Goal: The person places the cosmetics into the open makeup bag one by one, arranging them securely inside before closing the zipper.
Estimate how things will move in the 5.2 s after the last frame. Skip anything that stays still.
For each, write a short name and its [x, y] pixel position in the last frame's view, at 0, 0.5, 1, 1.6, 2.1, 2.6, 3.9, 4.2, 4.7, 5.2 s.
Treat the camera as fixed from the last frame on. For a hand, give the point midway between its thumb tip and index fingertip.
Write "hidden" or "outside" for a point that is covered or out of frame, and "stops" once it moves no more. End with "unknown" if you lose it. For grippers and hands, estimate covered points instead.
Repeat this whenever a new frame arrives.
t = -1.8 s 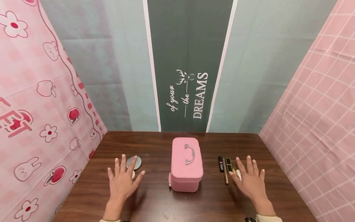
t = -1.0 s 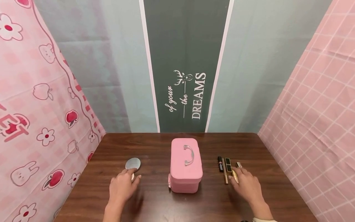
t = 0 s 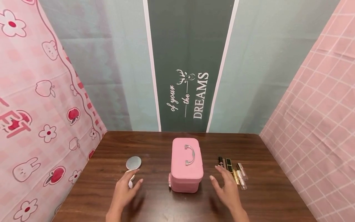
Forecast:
left hand: [142, 177] [145, 180] [141, 181] [137, 176] [134, 170] [133, 168] stops
right hand: [218, 174] [209, 174] [198, 174] [190, 175] [185, 175] [183, 174] [187, 171] [189, 170] [194, 168] [199, 167]

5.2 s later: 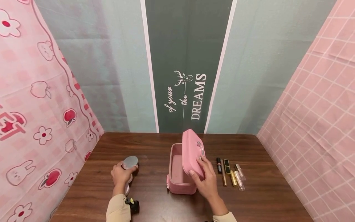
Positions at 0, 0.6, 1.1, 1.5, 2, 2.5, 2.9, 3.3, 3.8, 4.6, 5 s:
pink makeup case with lid: [189, 163] [192, 163] [194, 163] [195, 164] [195, 164] stops
round silver mirror compact: [130, 162] [134, 161] [140, 160] [143, 160] [149, 158] [156, 156] [162, 155] [169, 155] [177, 154] [187, 154] [189, 156]
left hand: [131, 167] [135, 165] [141, 164] [145, 163] [151, 161] [158, 160] [164, 159] [171, 160] [180, 160] [189, 157] [191, 160]
right hand: [197, 168] [207, 166] [217, 167] [220, 167] [223, 166] [224, 170] [227, 171] [228, 171] [229, 172] stops

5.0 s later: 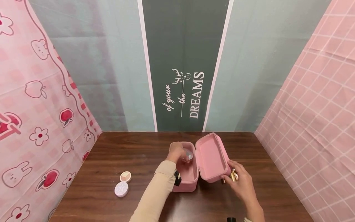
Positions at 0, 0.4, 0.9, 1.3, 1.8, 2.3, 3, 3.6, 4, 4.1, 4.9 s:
round silver mirror compact: [188, 155] [188, 157] [186, 161] stops
left hand: [190, 159] [191, 158] [190, 157] [191, 157] [188, 161] [183, 161] [171, 160] [158, 169] [153, 173] [152, 174] [140, 178]

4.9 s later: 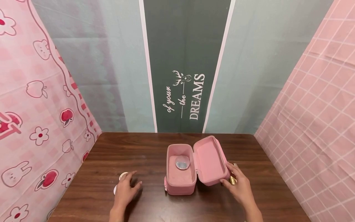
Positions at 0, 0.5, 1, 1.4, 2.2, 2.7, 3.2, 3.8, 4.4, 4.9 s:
round jar with lavender-white lid: [116, 191] [116, 191] [121, 189] [121, 189] [117, 182] [118, 180] [126, 175] [140, 169] [152, 165] [161, 162]
left hand: [140, 179] [130, 181] [124, 188] [123, 193] [121, 184] [121, 183] [128, 178] [143, 172] [156, 169] [164, 165]

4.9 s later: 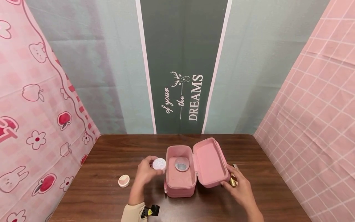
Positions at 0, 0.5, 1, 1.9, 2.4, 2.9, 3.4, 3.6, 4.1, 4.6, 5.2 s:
round jar with lavender-white lid: [159, 164] [164, 164] [170, 164] [180, 163] [186, 165] [188, 169] [185, 176] stops
left hand: [163, 167] [168, 168] [173, 168] [182, 167] [187, 169] [189, 173] [190, 173] [190, 173] [190, 171] [188, 170] [178, 166]

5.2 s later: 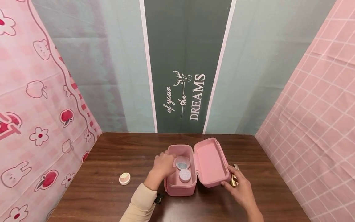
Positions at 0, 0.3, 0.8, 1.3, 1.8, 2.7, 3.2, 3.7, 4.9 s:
left hand: [179, 165] [173, 167] [166, 170] [157, 171] [148, 173] [135, 177] [132, 178] [128, 182] [128, 179]

